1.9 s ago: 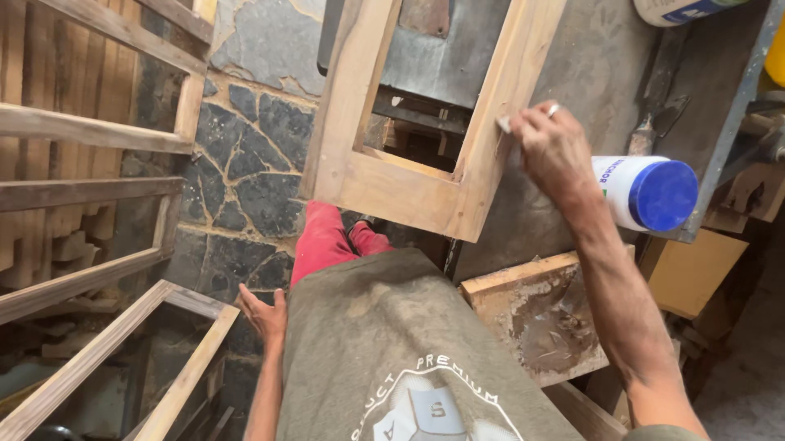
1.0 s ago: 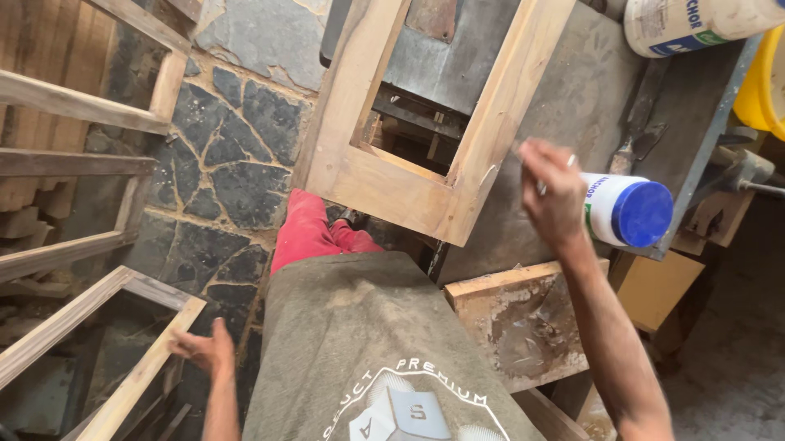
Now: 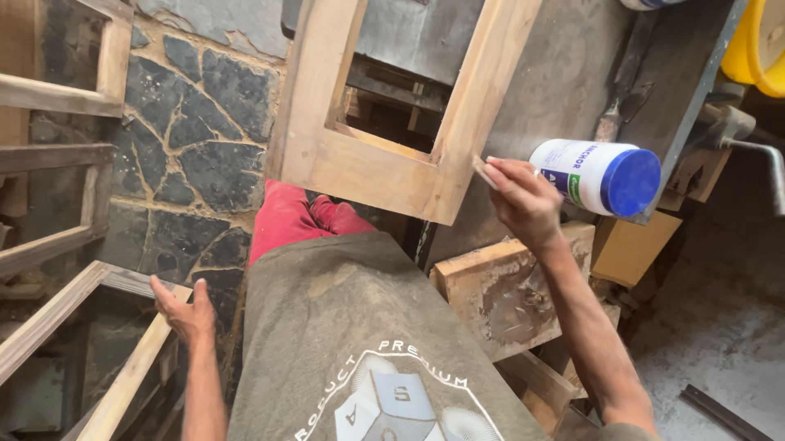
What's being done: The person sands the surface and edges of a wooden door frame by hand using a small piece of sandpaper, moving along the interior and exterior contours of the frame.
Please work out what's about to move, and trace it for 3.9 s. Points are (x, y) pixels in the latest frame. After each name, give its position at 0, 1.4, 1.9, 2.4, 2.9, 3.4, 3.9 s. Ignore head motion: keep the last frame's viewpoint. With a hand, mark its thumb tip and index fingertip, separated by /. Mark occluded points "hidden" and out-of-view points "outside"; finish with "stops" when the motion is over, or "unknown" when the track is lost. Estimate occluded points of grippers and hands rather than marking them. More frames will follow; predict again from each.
small flat sanding piece (scraper-like card): (483, 170) (467, 201) (472, 221) (440, 235) (448, 179) (432, 168) (411, 196)
left hand: (203, 281)/(150, 277) (225, 287)/(199, 290) (223, 274)/(206, 270) (209, 273)/(199, 272) (197, 279)/(195, 277) (199, 263)/(200, 262) (211, 272)/(212, 270)
right hand: (496, 185)/(489, 173) (484, 214)/(470, 202) (480, 226)/(468, 217) (462, 241)/(447, 230) (462, 185)/(447, 178) (453, 168)/(437, 158) (435, 196)/(418, 189)

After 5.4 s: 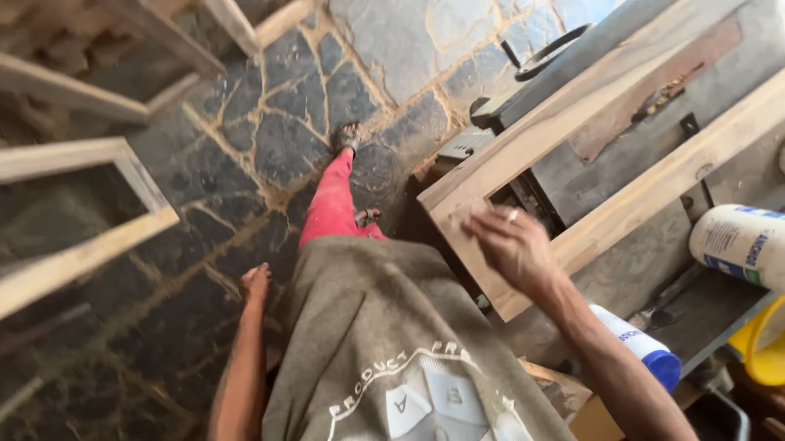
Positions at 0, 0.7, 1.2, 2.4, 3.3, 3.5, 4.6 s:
small flat sanding piece (scraper-like card): (467, 219) (448, 215) (469, 197) (470, 131) (607, 181) (657, 173) (683, 24)
left hand: (274, 242)/(277, 247) (286, 241)/(288, 243) (266, 221)/(266, 222) (276, 202)/(276, 203) (321, 166)/(322, 166) (354, 156)/(354, 157) (378, 134)/(378, 142)
right hand: (485, 240)/(469, 224) (476, 238)/(453, 218) (471, 219)/(461, 208) (497, 162)/(474, 137) (615, 192)/(614, 182) (670, 184)/(672, 174) (714, 33)/(700, 15)

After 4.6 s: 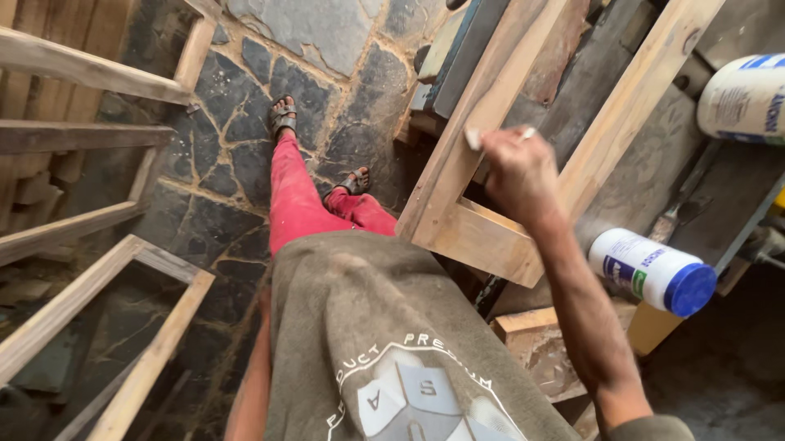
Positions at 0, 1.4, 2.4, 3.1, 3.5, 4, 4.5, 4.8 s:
small flat sanding piece (scraper-like card): (475, 138) (590, 173) outside (584, 3) (605, 20) outside outside outside
left hand: (281, 254)/(287, 256) (275, 180)/(271, 182) (227, 30)/(217, 39) outside outside outside outside outside
right hand: (502, 141)/(485, 130) (581, 195)/(581, 187) outside (594, 31)/outside (616, 34)/(613, 27) outside outside outside

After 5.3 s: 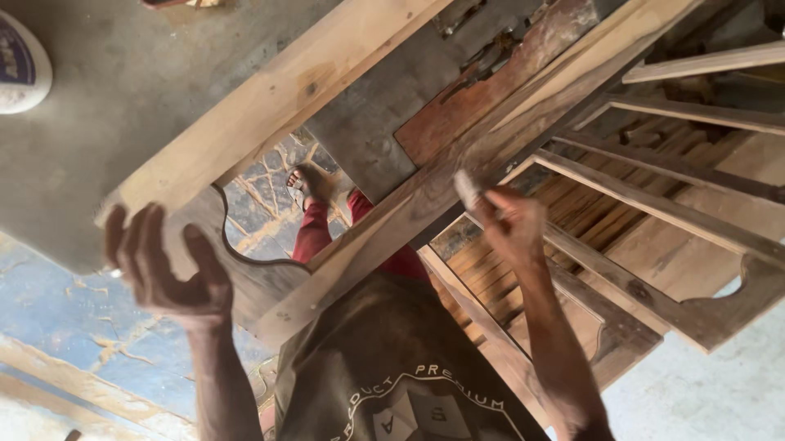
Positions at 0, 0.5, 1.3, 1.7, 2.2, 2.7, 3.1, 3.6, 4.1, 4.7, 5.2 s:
small flat sanding piece (scraper-like card): (467, 189) (468, 172) (488, 218) (419, 243) (410, 218) (335, 325) (212, 373) (206, 357) (179, 374) (191, 348) (225, 319)
left hand: (184, 227)/(161, 208) (157, 260)/(53, 267) (163, 266)/(88, 266) (166, 283)/(96, 272) (167, 297)/(187, 268) (131, 333)/(145, 294) (150, 353)/(162, 325) (174, 364)/(199, 345) (150, 378)/(190, 345) (102, 373)/(186, 341) (77, 393)/(160, 337)
right hand: (479, 201)/(475, 189) (472, 186)/(466, 183) (493, 228)/(495, 223) (425, 254)/(426, 247) (425, 233)/(424, 224) (348, 332)/(346, 321) (240, 374)/(214, 369) (228, 360)/(207, 353) (196, 376)/(176, 369) (211, 353)/(191, 348) (245, 337)/(229, 322)

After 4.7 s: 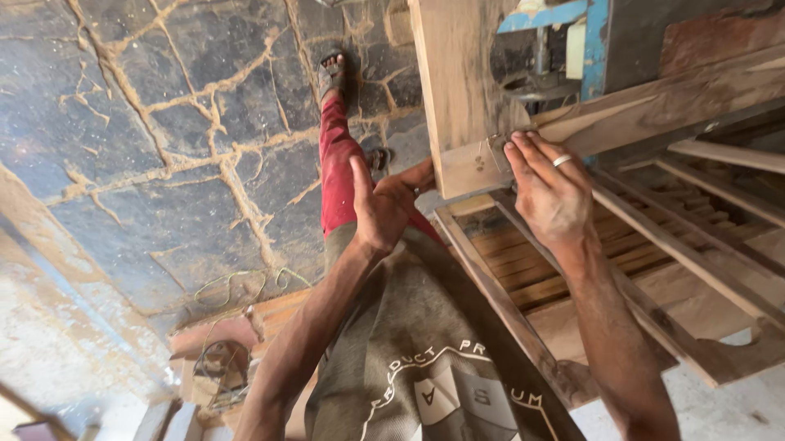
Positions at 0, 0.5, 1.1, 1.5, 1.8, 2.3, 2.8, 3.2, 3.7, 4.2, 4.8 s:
small flat sanding piece (scraper-like card): (500, 149) (529, 135) (483, 207) (503, 175) (554, 153) (461, 191) (520, 151) (495, 180) (565, 147) outside outside
left hand: (356, 158)/(441, 159) (345, 164)/(427, 141) (345, 140)/(436, 134) (353, 138)/(444, 141) (360, 136)/(444, 139) (357, 137)/(447, 141) (347, 130)/(440, 136) (329, 141)/(387, 136) (266, 125)/(295, 116) (415, 14)/(429, 1) outside
right hand: (523, 162)/(512, 146) (544, 161)/(538, 139) (496, 218)/(493, 209) (491, 199)/(496, 181) (553, 172)/(549, 171) (485, 196)/(478, 178) (522, 171)/(517, 162) (507, 187)/(504, 178) (578, 152)/(565, 139) outside outside

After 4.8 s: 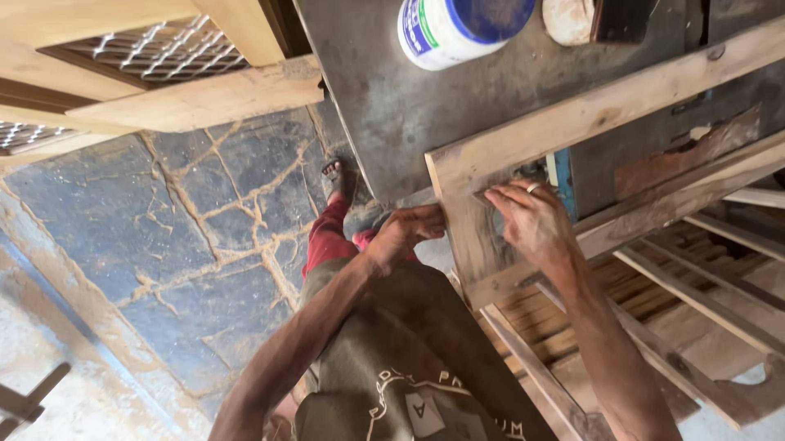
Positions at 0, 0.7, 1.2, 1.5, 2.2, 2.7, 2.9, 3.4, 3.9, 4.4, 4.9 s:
small flat sanding piece (scraper-like card): (485, 196) (495, 190) (477, 200) (474, 185) (451, 180) (444, 182) (452, 188) (450, 203) (469, 203) (488, 201) (445, 182)
left hand: (433, 234)/(450, 209) (408, 233)/(441, 214) (412, 234)/(438, 216) (417, 232)/(438, 213) (451, 253)/(446, 239) (455, 252)/(449, 238) (456, 251)/(449, 237) (454, 248)/(442, 238) (446, 253)/(412, 189) (455, 237)/(405, 181) (445, 242)/(416, 192)
right hand: (504, 199)/(490, 184) (498, 210)/(488, 194) (488, 203)/(475, 192) (496, 197)/(485, 184) (471, 192)/(457, 177) (457, 202)/(443, 181) (462, 211)/(447, 193) (471, 213)/(458, 201) (483, 206)/(478, 199) (499, 206)/(497, 196) (458, 202)/(443, 185)

